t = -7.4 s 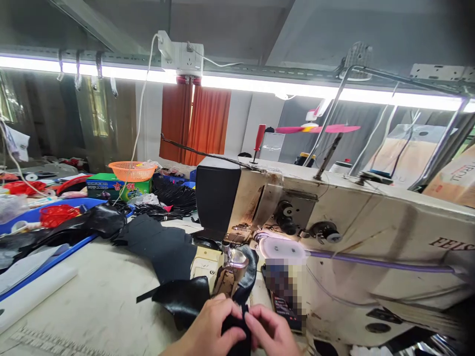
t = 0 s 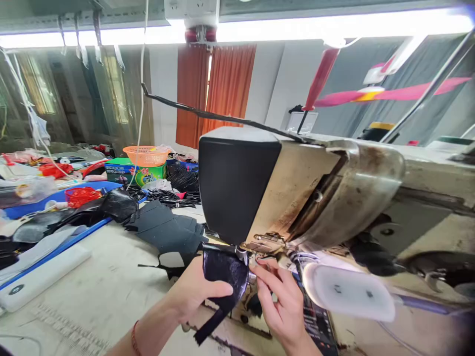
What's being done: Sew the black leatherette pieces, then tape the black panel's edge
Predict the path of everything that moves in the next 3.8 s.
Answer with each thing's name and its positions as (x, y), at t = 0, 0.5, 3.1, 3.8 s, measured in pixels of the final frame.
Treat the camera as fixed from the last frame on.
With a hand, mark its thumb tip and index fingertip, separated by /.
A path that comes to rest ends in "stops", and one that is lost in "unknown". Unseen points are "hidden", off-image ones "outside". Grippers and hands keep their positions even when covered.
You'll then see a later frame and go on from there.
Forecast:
left hand: (238, 290)/(240, 266) (240, 284)/(240, 259) (234, 289)/(232, 259) (237, 285)/(240, 267)
right hand: (262, 279)/(252, 268) (264, 277)/(251, 267) (270, 298)/(265, 280) (260, 278)/(251, 267)

